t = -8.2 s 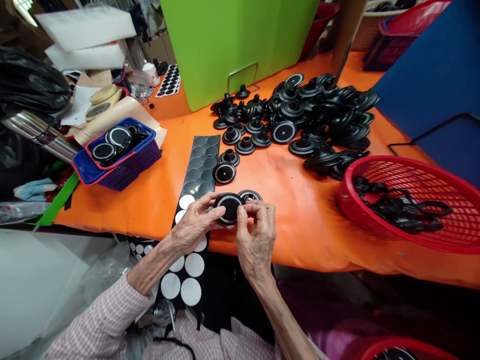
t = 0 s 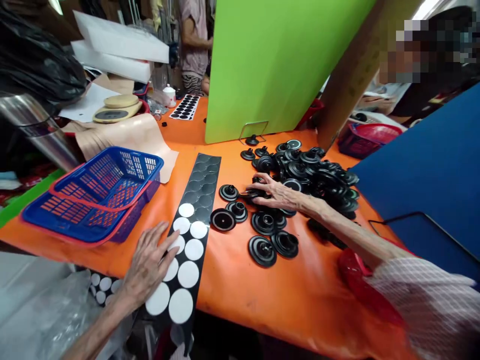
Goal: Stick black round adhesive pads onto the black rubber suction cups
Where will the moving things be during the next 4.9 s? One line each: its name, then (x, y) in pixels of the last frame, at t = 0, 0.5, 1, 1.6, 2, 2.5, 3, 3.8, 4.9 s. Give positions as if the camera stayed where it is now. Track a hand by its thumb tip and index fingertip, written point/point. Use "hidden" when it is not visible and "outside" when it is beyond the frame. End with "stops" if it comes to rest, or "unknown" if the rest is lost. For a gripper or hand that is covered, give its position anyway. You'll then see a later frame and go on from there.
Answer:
black sheet of round adhesive pads: (187, 235) (187, 235) (187, 235) (187, 235) (187, 235) (187, 235) (187, 235) (142, 291) (160, 296)
black rubber suction cup: hidden hidden (228, 249) (242, 262) stops
right hand: (250, 198)/(244, 190) (233, 241)/(223, 226) (249, 272)/(246, 254) (248, 266)/(246, 245) outside unknown

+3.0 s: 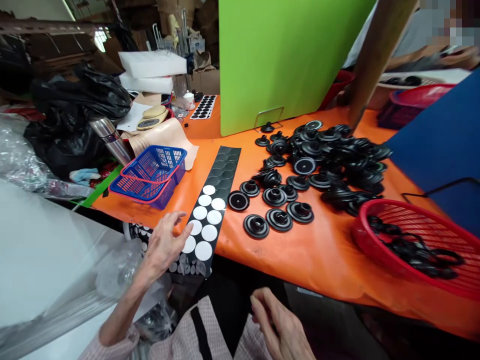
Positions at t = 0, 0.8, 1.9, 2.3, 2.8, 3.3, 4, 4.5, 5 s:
black sheet of round adhesive pads: (210, 208) (178, 243) (191, 239) (185, 231) (193, 223) stops
black rubber suction cup: (256, 226) (256, 226) (256, 226) (256, 226) (256, 226) (256, 226) (256, 226) (257, 223) (243, 219)
small black rubber suction cup: (239, 201) (239, 201) (239, 201) (239, 201) (239, 201) (239, 201) (234, 194) (227, 192) (227, 192)
black round adhesive pad: hidden hidden (201, 241) (229, 220) (234, 217) (259, 228) (274, 260) (283, 260) (272, 247)
left hand: (193, 222)/(188, 215) (189, 221)/(187, 218) (199, 215)/(202, 210) (201, 208)/(194, 209) (237, 208)/(229, 209) (227, 182)/(238, 176) (232, 193)/(233, 190) (262, 225)/(262, 214) (243, 210)/(244, 215)
right hand: (249, 318)/(241, 296) (206, 246)/(203, 239) (205, 223)/(204, 223) (236, 224)/(228, 220) (239, 225)/(231, 214) (272, 231)/(266, 233) (284, 262)/(280, 251) (290, 262)/(287, 267) (284, 250)/(286, 244)

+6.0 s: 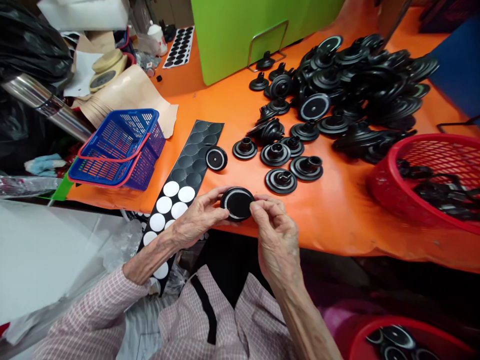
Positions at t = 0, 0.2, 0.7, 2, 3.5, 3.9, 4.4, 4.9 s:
black rubber suction cup: (237, 204) (237, 203) (234, 203) (132, 141) stops
black rubber suction cup: (245, 149) (245, 149) (245, 149) (245, 149) (245, 149) (247, 148) (234, 154) (236, 186)
black round adhesive pad: hidden hidden hidden (184, 194) (220, 186) (271, 196) (270, 198) (242, 190)
left hand: (239, 211)/(243, 191) (237, 212)/(242, 191) (235, 208)/(239, 190) (171, 183)/(163, 170) (222, 180)/(217, 184) (250, 143)/(250, 138) (234, 142)/(238, 148) (235, 183)/(242, 175)
right hand: (253, 202)/(249, 209) (252, 202)/(248, 210) (247, 201)/(245, 207) (191, 200)/(189, 190) (226, 189)/(224, 188) (284, 197)/(277, 198) (284, 199)/(284, 194) (258, 187)/(254, 196)

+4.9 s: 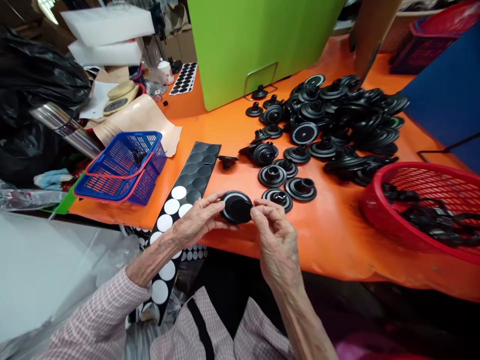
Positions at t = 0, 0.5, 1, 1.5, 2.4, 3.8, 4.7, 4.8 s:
black sheet of round adhesive pads: (171, 218) (171, 218) (171, 218) (171, 218) (175, 230) (177, 217) stops
black rubber suction cup: (234, 205) (236, 210) (232, 211) (223, 210) (137, 162) hidden hidden hidden
black rubber suction cup: (272, 175) (272, 175) (272, 175) (272, 175) (272, 175) (272, 175) (243, 196) (238, 201)
black round adhesive pad: (239, 210) (236, 211) (232, 212) (222, 211) hidden hidden hidden hidden
black round adhesive pad: hidden hidden hidden hidden (190, 217) (223, 201) (265, 210) (257, 209)
left hand: (232, 203)/(239, 195) (231, 209)/(239, 199) (232, 209)/(235, 201) (224, 209)/(222, 201) (189, 201)/(184, 196) (231, 200)/(221, 204) (245, 189)/(248, 191) (243, 199)/(248, 194)
right hand: (254, 208)/(250, 216) (249, 209)/(245, 217) (247, 211)/(244, 216) (235, 211)/(241, 210) (195, 217)/(195, 203) (230, 218)/(235, 204) (282, 210)/(272, 216) (272, 209)/(264, 215)

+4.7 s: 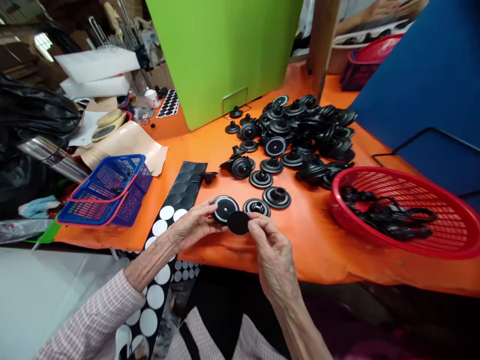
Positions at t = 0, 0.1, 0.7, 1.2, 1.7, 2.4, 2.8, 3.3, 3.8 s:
black rubber suction cup: (224, 209) (220, 215) (218, 223) (218, 223) (213, 224) (209, 227) (200, 228) (198, 235) (199, 233)
black round adhesive pad: (239, 222) (232, 222) (217, 224) (215, 224) (210, 225) (207, 228) hidden hidden hidden
left hand: (220, 204)/(224, 205) (219, 214)/(225, 208) (212, 227)/(220, 215) (212, 226)/(220, 216) (209, 224)/(215, 215) (204, 223)/(210, 217) (195, 217)/(206, 223) (195, 224)/(207, 231) (195, 222)/(207, 228)
right hand: (251, 221)/(247, 228) (244, 221)/(240, 227) (227, 223)/(226, 229) (226, 224)/(227, 229) (223, 227)/(221, 231) (216, 226)/(220, 224) (211, 236)/(211, 213) (200, 236)/(206, 238) (200, 239)/(203, 224)

